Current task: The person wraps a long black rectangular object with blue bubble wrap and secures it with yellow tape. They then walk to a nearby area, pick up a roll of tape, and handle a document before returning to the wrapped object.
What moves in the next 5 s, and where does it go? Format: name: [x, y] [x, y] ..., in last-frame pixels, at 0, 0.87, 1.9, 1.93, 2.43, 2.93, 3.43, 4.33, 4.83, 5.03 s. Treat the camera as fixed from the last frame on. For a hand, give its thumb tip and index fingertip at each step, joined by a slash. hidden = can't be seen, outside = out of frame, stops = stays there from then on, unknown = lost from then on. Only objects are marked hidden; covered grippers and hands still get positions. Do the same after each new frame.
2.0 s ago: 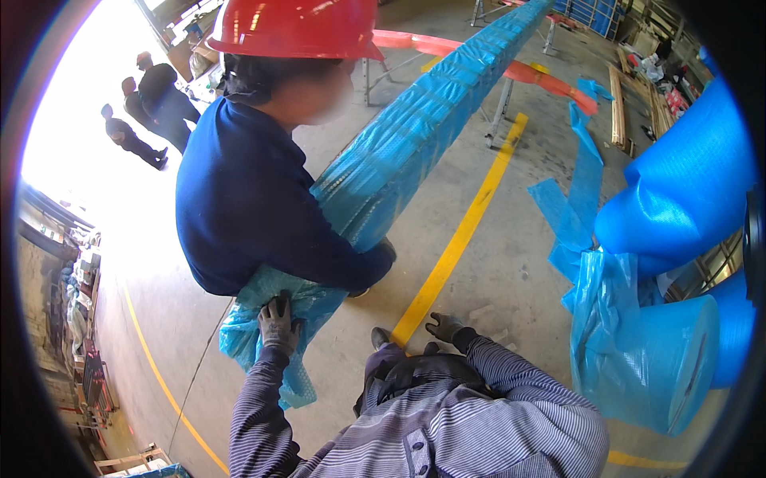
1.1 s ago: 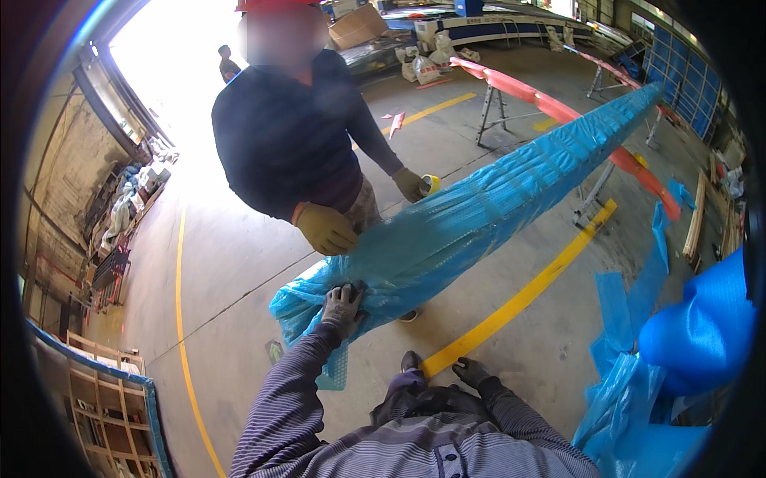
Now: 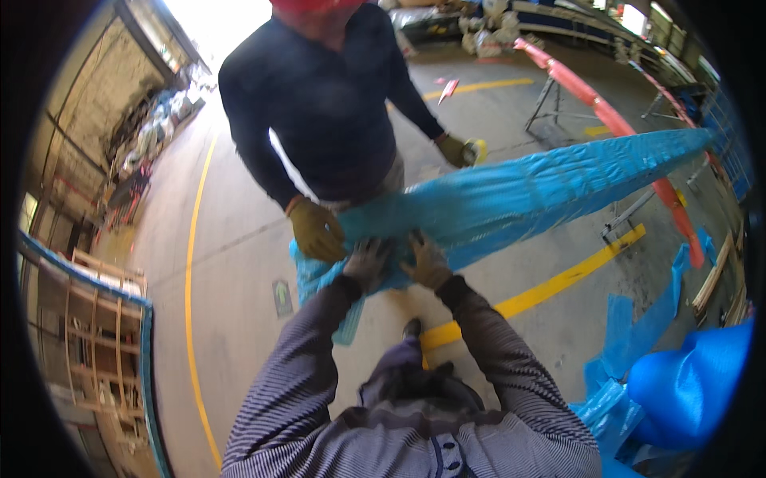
left hand: [386, 274]/[390, 244] [307, 284]/[305, 271] [346, 235]/[353, 220] [345, 234]/[352, 221] [338, 233]/[344, 228] [336, 265]/[346, 242] [339, 261]/[347, 244] [338, 291]/[348, 259] [341, 294]/[350, 256] [343, 293]/[348, 252]
right hand: [403, 262]/[413, 234] [417, 262]/[426, 236] [336, 255]/[340, 239] [339, 250]/[341, 237] [348, 280]/[369, 249] [349, 254]/[365, 236] [351, 274]/[368, 252] [319, 303]/[331, 276] [447, 310]/[455, 301] [477, 269]/[491, 258]

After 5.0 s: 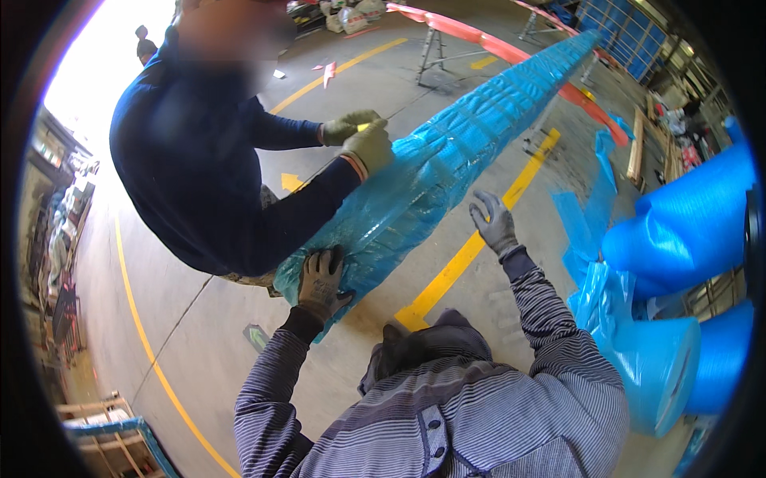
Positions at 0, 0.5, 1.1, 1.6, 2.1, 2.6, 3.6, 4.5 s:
left hand: [351, 295]/[339, 250] [336, 289]/[336, 267] [334, 285]/[333, 265] [345, 296]/[336, 264] [345, 299]/[332, 264] [340, 294]/[330, 265] [412, 234]/[376, 207] unknown
right hand: [471, 208]/[477, 194] [437, 168]/[438, 142] [428, 232]/[398, 192] [426, 224]/[397, 190] [425, 222]/[398, 189] unknown

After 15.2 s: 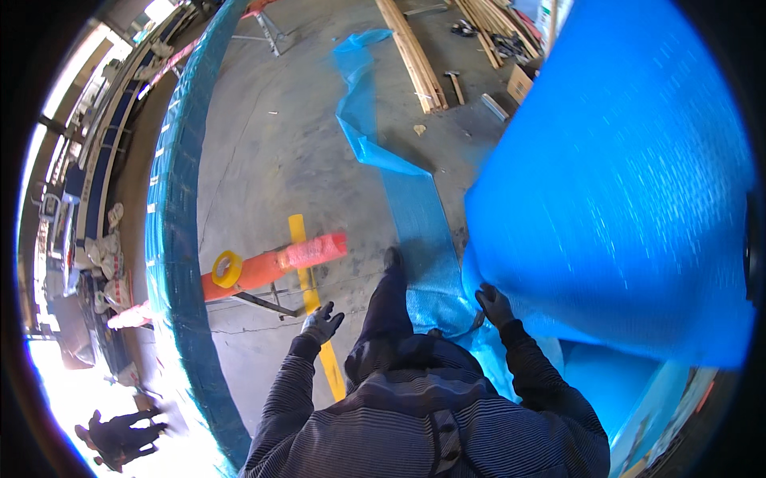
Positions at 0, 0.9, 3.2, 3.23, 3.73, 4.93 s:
yellow tape roll: [227, 269] [242, 284] [269, 81] [271, 83] [261, 133] [307, 23]
left hand: [343, 317]/[331, 304] [269, 290]/[253, 293] [269, 92]/[267, 94] [270, 93]/[268, 97] [265, 137]/[259, 150] [314, 25]/[310, 33]
right hand: [476, 293]/[481, 285] [463, 151]/[466, 161] [397, 67]/[399, 76] [398, 65]/[400, 74] [396, 50]/[398, 57] outside

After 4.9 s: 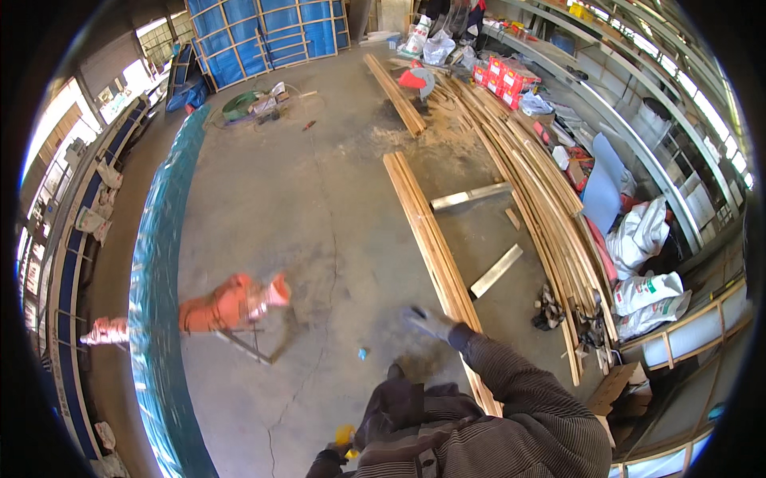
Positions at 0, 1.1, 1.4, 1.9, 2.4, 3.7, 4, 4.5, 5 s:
yellow tape roll: [346, 440] [305, 189] [299, 117] [315, 78] [326, 53] [391, 34] [404, 41] [474, 58] [481, 56]
left hand: [360, 437]/[352, 440] [309, 198]/[302, 206] [299, 132]/[296, 137] [309, 113]/[305, 119] [324, 63]/[320, 66] [389, 35]/[388, 39] [394, 44]/[394, 47] [380, 46]/[378, 49] [382, 50]/[380, 53]
right hand: [407, 317]/[408, 308] [398, 154]/[408, 162] [393, 145]/[400, 154] [360, 67]/[362, 71] [381, 78]/[385, 85] [394, 33]/[394, 39] [407, 43]/[405, 48] [463, 56]/[461, 58] [405, 66]/[406, 69]

